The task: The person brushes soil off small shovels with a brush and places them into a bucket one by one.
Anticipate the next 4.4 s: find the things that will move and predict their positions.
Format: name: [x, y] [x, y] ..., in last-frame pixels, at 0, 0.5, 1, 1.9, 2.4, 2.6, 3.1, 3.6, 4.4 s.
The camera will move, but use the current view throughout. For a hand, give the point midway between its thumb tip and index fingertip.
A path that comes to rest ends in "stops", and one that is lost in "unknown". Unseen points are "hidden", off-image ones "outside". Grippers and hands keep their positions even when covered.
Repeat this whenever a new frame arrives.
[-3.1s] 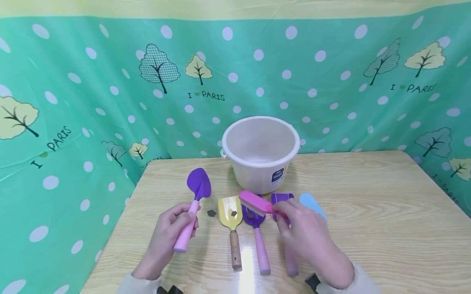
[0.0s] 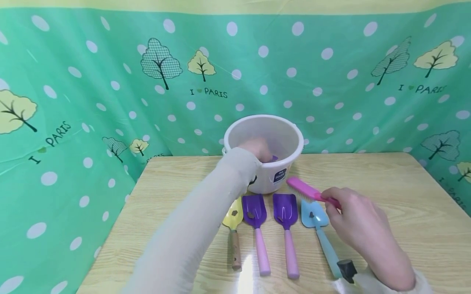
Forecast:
purple pointed trowel with pink handle: [274, 158] [268, 160] [263, 161] stops
pink brush: [313, 194] [313, 194] [313, 195] [310, 195] [311, 194] [312, 195] [310, 196] [308, 197] [306, 199]
right hand: [325, 203] [324, 204] [323, 203] [321, 205] [321, 204] [321, 205] [320, 206] [318, 207] [315, 208]

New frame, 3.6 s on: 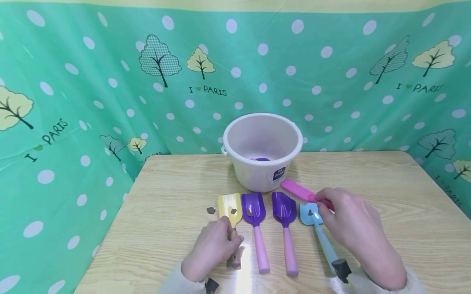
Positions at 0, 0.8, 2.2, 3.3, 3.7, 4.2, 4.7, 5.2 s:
pink brush: [308, 195] [305, 197] [299, 200] [286, 204] [265, 208] [247, 210] [240, 211] [234, 215]
yellow shovel with wooden handle: [233, 225] [232, 226] [226, 227] [218, 221] [214, 218] stops
left hand: [234, 241] [233, 238] [222, 238] [212, 230] [207, 226] stops
right hand: [317, 205] [314, 206] [309, 208] [296, 213] [276, 218] [257, 221] [249, 222] [243, 224]

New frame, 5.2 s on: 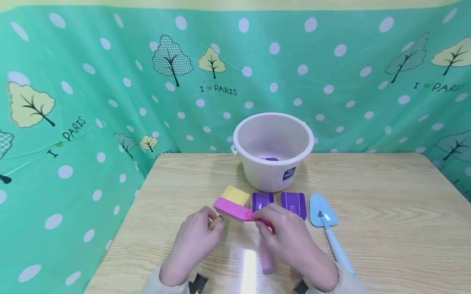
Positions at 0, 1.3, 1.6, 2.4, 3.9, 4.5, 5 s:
pink brush: [244, 214] [250, 200] [248, 209] [254, 202] [258, 202] [264, 197] [266, 196]
right hand: [252, 223] [257, 213] [256, 219] [260, 214] [265, 214] [272, 208] [274, 207]

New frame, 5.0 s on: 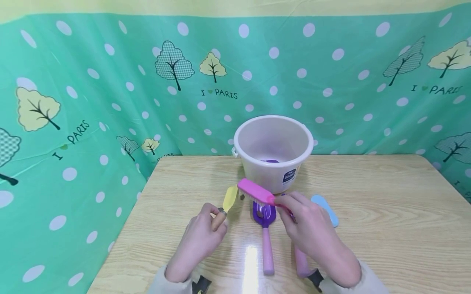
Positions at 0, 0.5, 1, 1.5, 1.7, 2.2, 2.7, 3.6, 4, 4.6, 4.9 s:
pink brush: [266, 197] [264, 197] [257, 200] [250, 205] [249, 205] [253, 205] [261, 200] [250, 206] [256, 202] [263, 199] [269, 198]
right hand: [274, 208] [273, 209] [267, 212] [259, 217] [258, 219] [261, 218] [268, 213] [258, 220] [262, 217] [269, 213] [275, 210]

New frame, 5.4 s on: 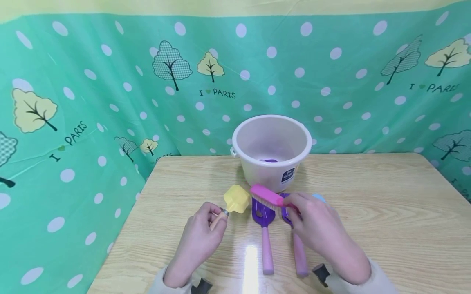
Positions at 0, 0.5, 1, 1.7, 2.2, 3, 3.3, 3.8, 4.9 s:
pink brush: [276, 200] [292, 199] [305, 197] [316, 195] [319, 189] [325, 189] stops
yellow shovel with wooden handle: [227, 211] [226, 209] [222, 203] [213, 193] [213, 179] [248, 153] [259, 147] [271, 146] [276, 160]
left hand: [221, 218] [219, 215] [213, 209] [205, 205] [200, 192] [236, 162] [250, 153] [262, 152] [268, 155]
right hand: [284, 210] [300, 208] [314, 203] [325, 199] [328, 196] [335, 197] [335, 197] [336, 197] [332, 198]

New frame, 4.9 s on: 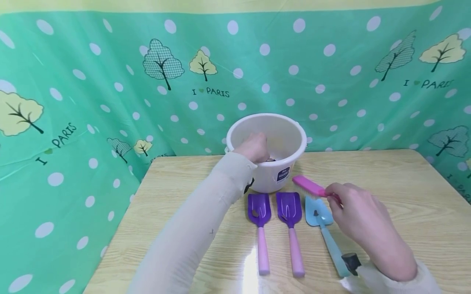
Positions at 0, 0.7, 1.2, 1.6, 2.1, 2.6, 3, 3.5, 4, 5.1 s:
left hand: [262, 154] [264, 146] [255, 148] [249, 174] [254, 208] [262, 233] [265, 243] [268, 247] [267, 249] [254, 246]

